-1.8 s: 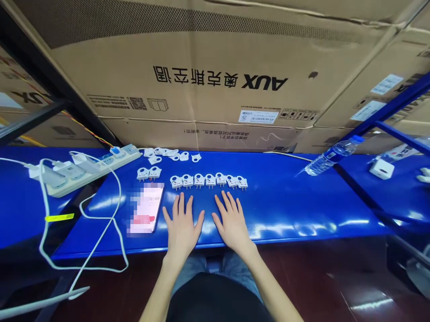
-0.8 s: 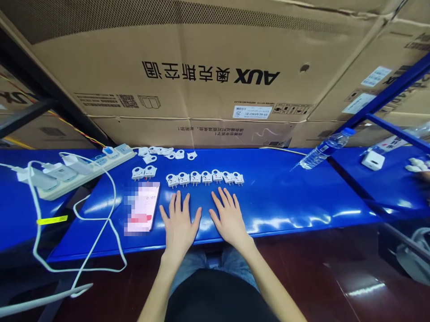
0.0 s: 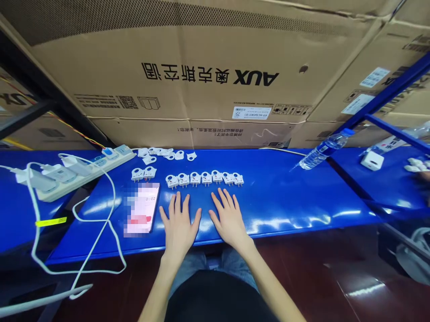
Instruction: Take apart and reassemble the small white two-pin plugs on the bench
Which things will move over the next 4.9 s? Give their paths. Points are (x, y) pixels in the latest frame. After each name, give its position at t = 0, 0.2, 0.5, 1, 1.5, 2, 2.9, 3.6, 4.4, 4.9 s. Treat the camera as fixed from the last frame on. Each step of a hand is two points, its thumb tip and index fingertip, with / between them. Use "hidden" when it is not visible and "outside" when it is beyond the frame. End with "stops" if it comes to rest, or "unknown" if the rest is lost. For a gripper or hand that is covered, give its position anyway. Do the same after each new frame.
right hand: (210, 209)/(211, 192) (210, 209)/(211, 193) (210, 209)/(211, 192) (210, 210)/(212, 194) (211, 211)/(213, 195) (212, 212)/(214, 196) (237, 176)/(235, 175) (237, 177)/(235, 178) (227, 174)/(226, 176) (228, 177)/(226, 178)

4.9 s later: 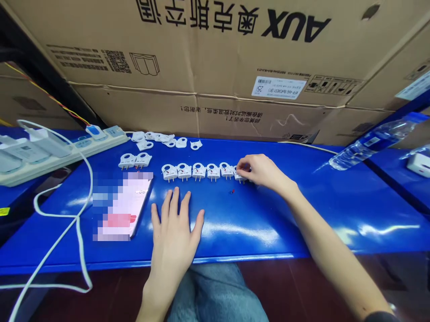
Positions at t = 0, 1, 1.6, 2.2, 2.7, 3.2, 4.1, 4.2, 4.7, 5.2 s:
right hand: (240, 171)/(238, 172) (225, 167)/(224, 169) (231, 180)/(230, 183) (210, 169)/(208, 170) (211, 168)/(209, 169) (217, 177)/(216, 180) (199, 163)/(197, 164) (201, 163)/(199, 165) (200, 166)/(196, 166) (184, 167)/(179, 169)

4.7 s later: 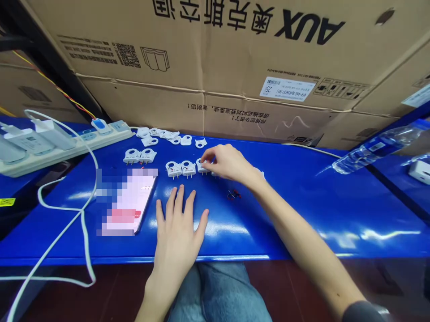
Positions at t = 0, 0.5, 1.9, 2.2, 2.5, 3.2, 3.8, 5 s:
right hand: (207, 163)/(203, 163) (190, 164)/(185, 166) (169, 163)/(169, 163) (172, 164)/(169, 162) (174, 161)/(171, 161) (230, 172)/(230, 177) (246, 175)/(245, 172) (235, 213)/(227, 202)

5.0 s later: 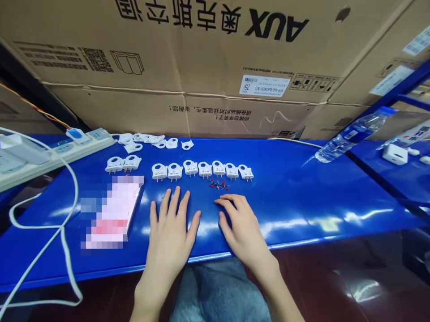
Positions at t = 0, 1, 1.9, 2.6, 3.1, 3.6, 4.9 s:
left hand: (197, 211)/(188, 192) (197, 212)/(188, 193) (196, 212)/(189, 194) (196, 212)/(188, 193) (197, 212)/(190, 194) (155, 206)/(169, 185) (203, 218)/(201, 198)
right hand: (223, 212)/(214, 201) (222, 213)/(216, 194) (221, 215)/(214, 195) (220, 215)/(214, 195) (223, 215)/(215, 196) (284, 203)/(250, 180) (227, 212)/(227, 191)

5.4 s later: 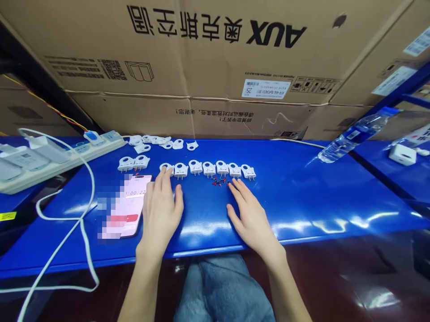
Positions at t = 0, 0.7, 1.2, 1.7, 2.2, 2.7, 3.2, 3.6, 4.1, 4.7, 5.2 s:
white two-pin plug: (166, 169) (193, 204) (202, 207) (213, 197) (210, 203) (222, 210) (222, 213) (221, 212) (221, 213) (220, 208) (196, 201)
small component with red wires: hidden hidden (224, 200) (223, 198) (227, 203) (226, 205) (225, 208) (224, 208) (223, 208) (220, 206) (192, 201)
left hand: (181, 185)/(175, 167) (193, 213)/(194, 203) (203, 214)/(199, 202) (213, 206)/(209, 198) (211, 211)/(205, 204) (218, 219)/(221, 207) (222, 222)/(216, 203) (219, 221)/(215, 203) (219, 223)/(216, 202) (217, 219)/(215, 201) (196, 211)/(191, 206)
right hand: (229, 205)/(226, 184) (229, 203)/(221, 185) (229, 204)/(223, 202) (228, 205)/(220, 197) (230, 203)/(227, 205) (229, 207)/(225, 204) (227, 208)/(223, 204) (227, 209)/(225, 208) (226, 210)/(222, 208) (228, 207)/(225, 204) (233, 204)/(227, 201)

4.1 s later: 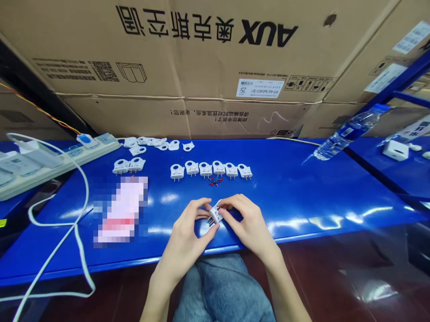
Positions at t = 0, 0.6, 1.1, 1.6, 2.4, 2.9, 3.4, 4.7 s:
white two-pin plug: (216, 213) (216, 209) (191, 202) (163, 186) (159, 177) stops
white two-pin plug: (177, 171) (177, 171) (177, 171) (177, 171) (178, 169) (185, 182) (197, 198) (202, 201)
small component with red wires: (218, 208) (215, 207) (188, 202) (160, 186) (158, 181) stops
left hand: (215, 223)/(212, 202) (213, 219)/(210, 201) (191, 212)/(187, 207) (165, 191)/(159, 189) (173, 179)/(172, 167) (181, 192)/(182, 189) (195, 208)/(195, 205) (197, 211)/(197, 206)
right hand: (221, 210)/(217, 209) (224, 207)/(221, 204) (228, 204)/(222, 201) (225, 205)/(220, 202) (224, 206)/(216, 187) (223, 206)/(213, 190) (216, 201)/(210, 187) (221, 202)/(210, 193)

